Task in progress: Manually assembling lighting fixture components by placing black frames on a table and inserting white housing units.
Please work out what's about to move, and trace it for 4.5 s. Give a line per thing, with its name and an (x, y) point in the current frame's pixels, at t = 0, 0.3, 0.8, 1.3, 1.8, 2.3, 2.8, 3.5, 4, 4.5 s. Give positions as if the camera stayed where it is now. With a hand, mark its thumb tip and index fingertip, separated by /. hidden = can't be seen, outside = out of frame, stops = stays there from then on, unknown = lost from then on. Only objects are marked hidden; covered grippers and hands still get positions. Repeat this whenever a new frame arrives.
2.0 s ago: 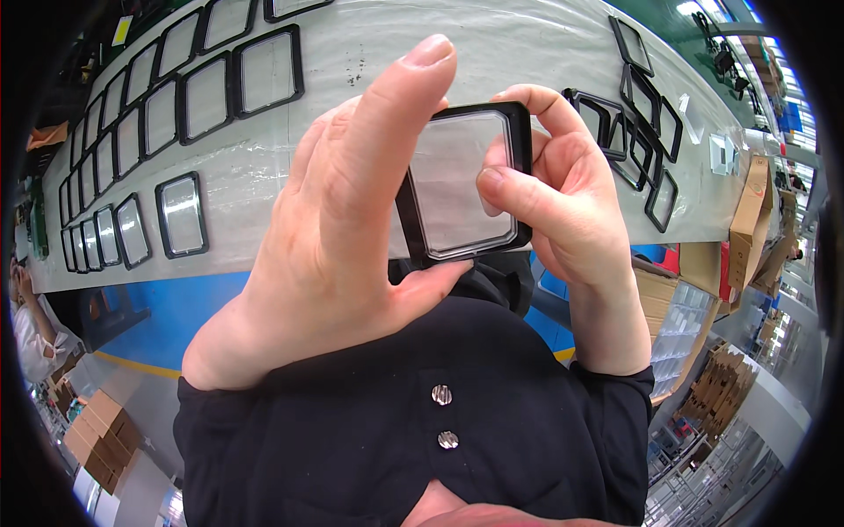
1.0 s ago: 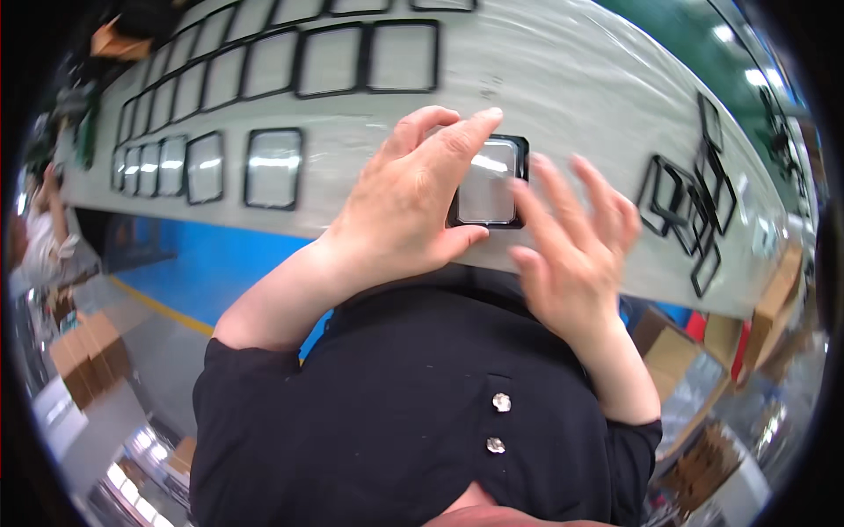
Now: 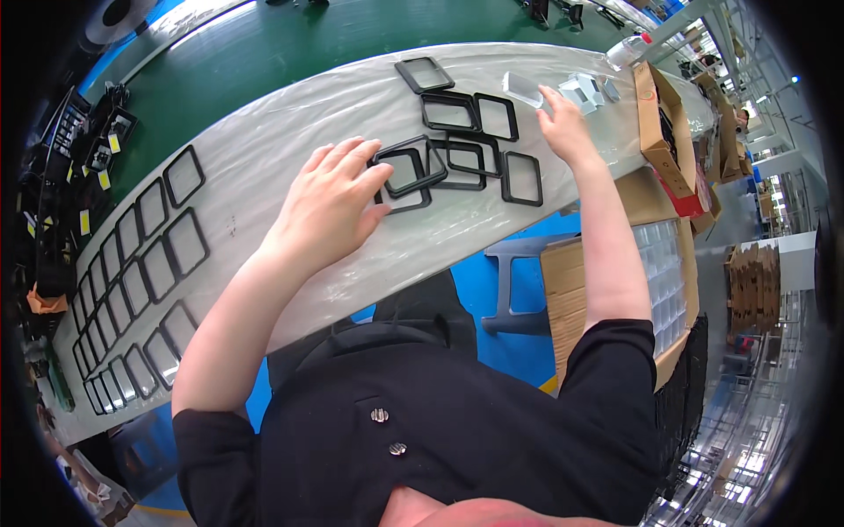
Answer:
black plastic frame: (409, 165) (405, 165) (286, 235) (285, 252) (285, 277) (283, 267) (291, 263) (217, 150) stops
black plastic frame: (425, 74) (425, 74) (425, 74) (425, 74) (425, 74) (425, 74) (425, 74) (425, 74) (428, 75) (341, 139)
clear plastic pane: hidden (514, 87) (444, 123) (294, 244) (296, 276) (282, 267) (291, 261) (218, 150) stops
left hand: (373, 207)/(384, 168) (390, 200)/(379, 187) (272, 272)/(258, 252) (302, 287)/(244, 209) (309, 325)/(219, 236) (309, 312)/(229, 232) (301, 299)/(283, 255) (223, 175)/(216, 144) (408, 101)/(410, 70) (348, 163)/(321, 144)
right hand: (537, 110)/(540, 87) (523, 104)/(521, 87) (467, 133)/(454, 126) (313, 239)/(313, 205) (297, 264)/(297, 203) (302, 250)/(299, 183) (308, 292)/(306, 254) (547, 148)/(542, 125) (522, 105)/(523, 79) (531, 96)/(529, 89)

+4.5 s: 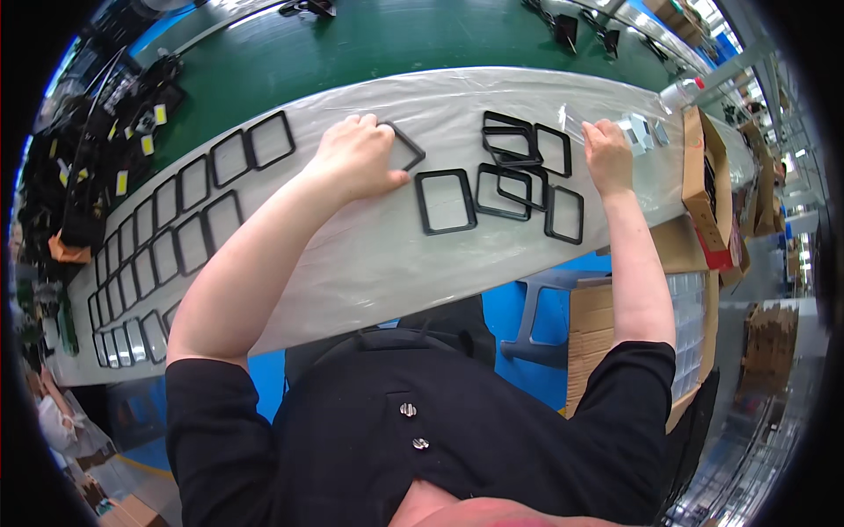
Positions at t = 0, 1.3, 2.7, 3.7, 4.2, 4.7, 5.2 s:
black plastic frame: (396, 149) (310, 293) (323, 275) (286, 221) (270, 197) stops
black plastic frame: (444, 202) (444, 202) (444, 202) (444, 202) (419, 209) (353, 254) (324, 272)
clear plastic pane: (576, 125) (331, 286) (326, 274) (287, 221) (270, 197) stops
clear plastic pane: hidden hidden hidden (579, 129) (585, 126) (374, 247) (338, 272)
left hand: (399, 173)/(374, 150) (354, 351)/(242, 230) (336, 306)/(302, 230) (337, 229)/(347, 172) (411, 240)/(411, 163) (370, 293)/(315, 196) (341, 315)/(272, 215)
right hand: (585, 132)/(583, 124) (316, 285)/(316, 207) (337, 297)/(340, 261) (619, 160)/(628, 139) (598, 134)/(599, 120) (389, 232)/(391, 187) (329, 266)/(338, 214)

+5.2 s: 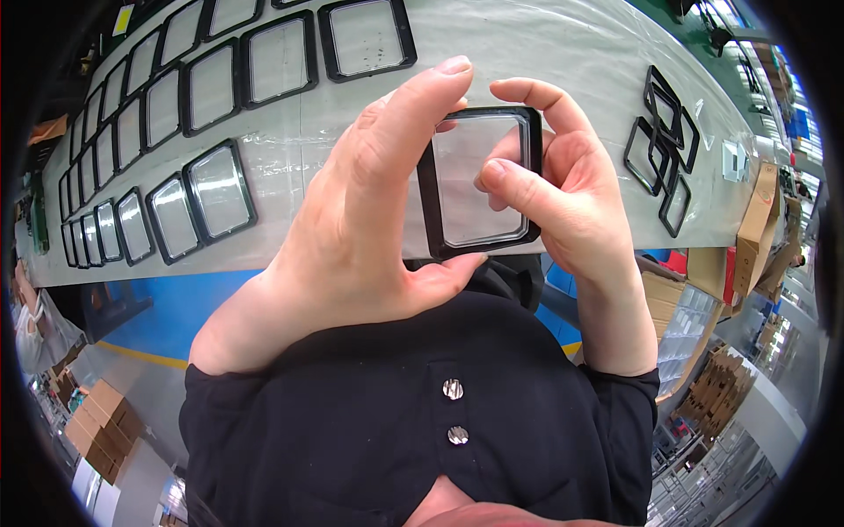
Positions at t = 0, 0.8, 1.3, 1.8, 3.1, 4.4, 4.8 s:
black plastic frame: (480, 182) (398, 180) (293, 161) stops
black plastic frame: (660, 159) (660, 159) (660, 159) (660, 159) (571, 175) (546, 201) (509, 165)
clear plastic pane: (483, 182) (398, 180) (293, 160) (282, 159) stops
clear plastic pane: hidden hidden hidden (695, 120) (561, 171) (546, 201) (505, 164)
left hand: (455, 242)/(460, 53) (391, 226)/(373, 97) (286, 205)/(260, 106) (577, 191)/(617, 169) (540, 214)/(600, 110) (510, 257)/(575, 116) (490, 196)/(537, 116)
right hand: (483, 172)/(492, 93) (411, 223)/(400, 167) (565, 203)/(570, 145) (698, 148)/(708, 129) (582, 192)/(594, 149) (568, 204)/(588, 118) (511, 198)/(520, 158)

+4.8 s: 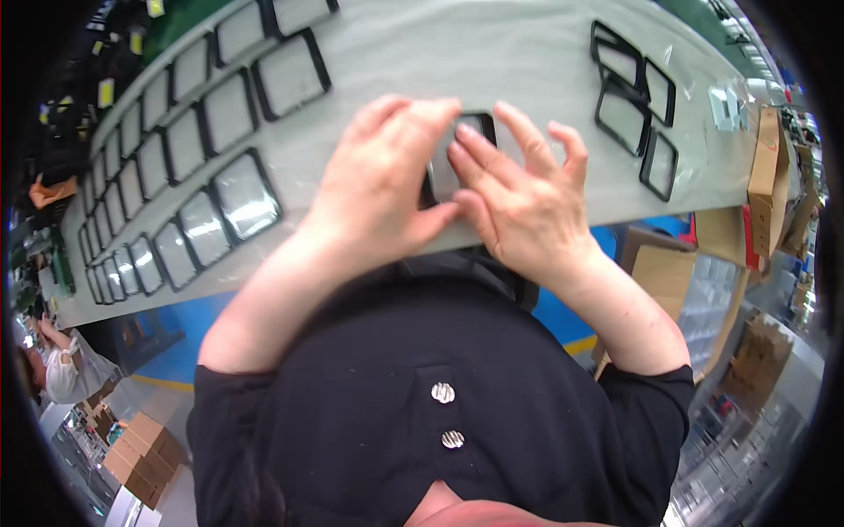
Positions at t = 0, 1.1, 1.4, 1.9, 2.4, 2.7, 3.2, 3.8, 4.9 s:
black plastic frame: (458, 161) outside stops
black plastic frame: (618, 63) (626, 76) (591, 58) (447, 160) (436, 171) (443, 181) (426, 167) (441, 103) (405, 183)
clear plastic pane: (455, 161) outside stops
clear plastic pane: hidden (668, 65) (681, 78) (532, 149) (441, 170) (448, 183) (431, 170) (440, 101) (407, 174)
left hand: (440, 194)/(459, 108) (569, 70)/(593, 58) (550, 80)/(555, 69) (441, 201)/(445, 95) (425, 217)/(415, 96) (431, 235)/(417, 94) (423, 218)/(405, 94) (432, 140)/(409, 23) (402, 223)/(380, 13)
right hand: (459, 193)/(464, 152) (668, 80)/(672, 68) (693, 90)/(692, 82) (562, 137)/(550, 112) (458, 160)/(477, 91) (454, 173)/(462, 106) (444, 206)/(453, 149) (562, 237)/(540, 192) (622, 261)/(641, 203)

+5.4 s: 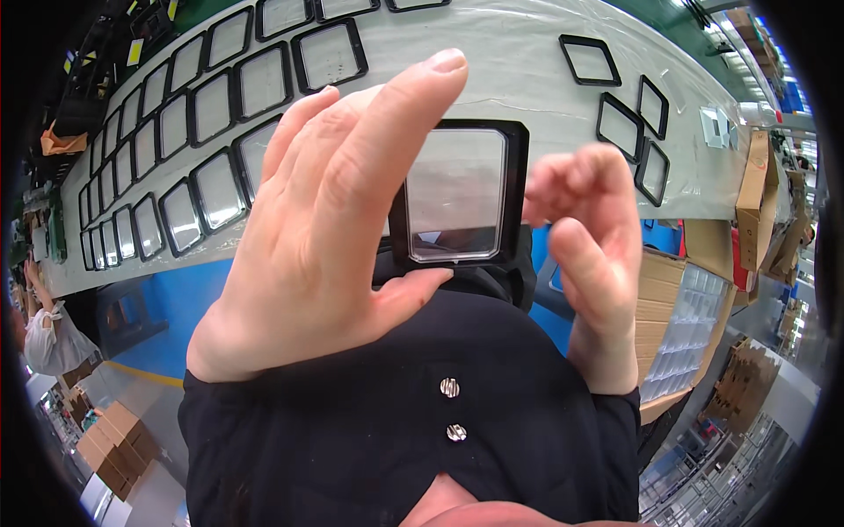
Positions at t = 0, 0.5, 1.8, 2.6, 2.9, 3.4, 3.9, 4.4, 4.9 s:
black plastic frame: (459, 194) (454, 175) (395, 43) (408, 40) stops
black plastic frame: (589, 61) (589, 61) (589, 61) (538, 101) (535, 103) (501, 150) (470, 156) (461, 159) (454, 155)
clear plastic pane: (456, 194) (454, 175) (395, 43) (408, 40) stops
clear plastic pane: hidden hidden hidden (668, 90) (664, 85) (501, 151) (468, 151) (460, 154) (453, 152)
left hand: (419, 260)/(442, 55) (433, 230)/(439, 66) (379, 77)/(383, 31) (504, 137)/(523, 115) (514, 135)/(540, 54) (481, 206)/(481, 45) (456, 220)/(438, 53) (447, 225)/(416, 59) (436, 225)/(409, 64)
right hand: (533, 228)/(569, 179) (467, 171)/(529, 105) (706, 180)/(722, 169) (669, 94)/(674, 90) (680, 91)/(674, 89) (527, 137)/(537, 94) (476, 151)/(488, 98) (463, 155)/(482, 96) (453, 157)/(474, 96)

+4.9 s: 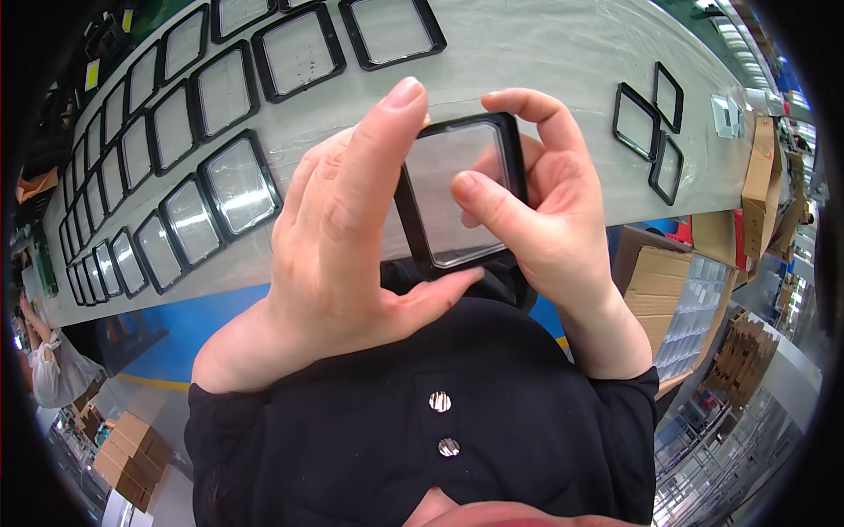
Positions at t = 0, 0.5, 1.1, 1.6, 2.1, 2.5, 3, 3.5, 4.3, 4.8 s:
black plastic frame: (462, 191) (408, 155) (345, 136) (301, 148) stops
clear plastic pane: (462, 191) (406, 155) (345, 136) (301, 148) stops
stack of clear plastic panes: hidden hidden hidden hidden (685, 254) (685, 254) (684, 257) (681, 277) (688, 67) (714, 78)
left hand: (437, 252)/(397, 77) (414, 210)/(374, 83) (328, 183)/(321, 123) (276, 188)/(267, 132) (426, 174)/(454, 139) (500, 178)/(528, 163) (488, 177)/(523, 164) (493, 180)/(528, 168) (500, 201)/(527, 190) (500, 182)/(532, 174)
right hand: (457, 184)/(480, 98) (416, 238)/(430, 144) (529, 209)/(561, 149) (705, 213)/(715, 203) (691, 314)/(693, 311) (663, 361)/(668, 351) (669, 263)/(671, 256) (681, 291)/(678, 279) (687, 53)/(675, 36) (708, 276)/(701, 254)

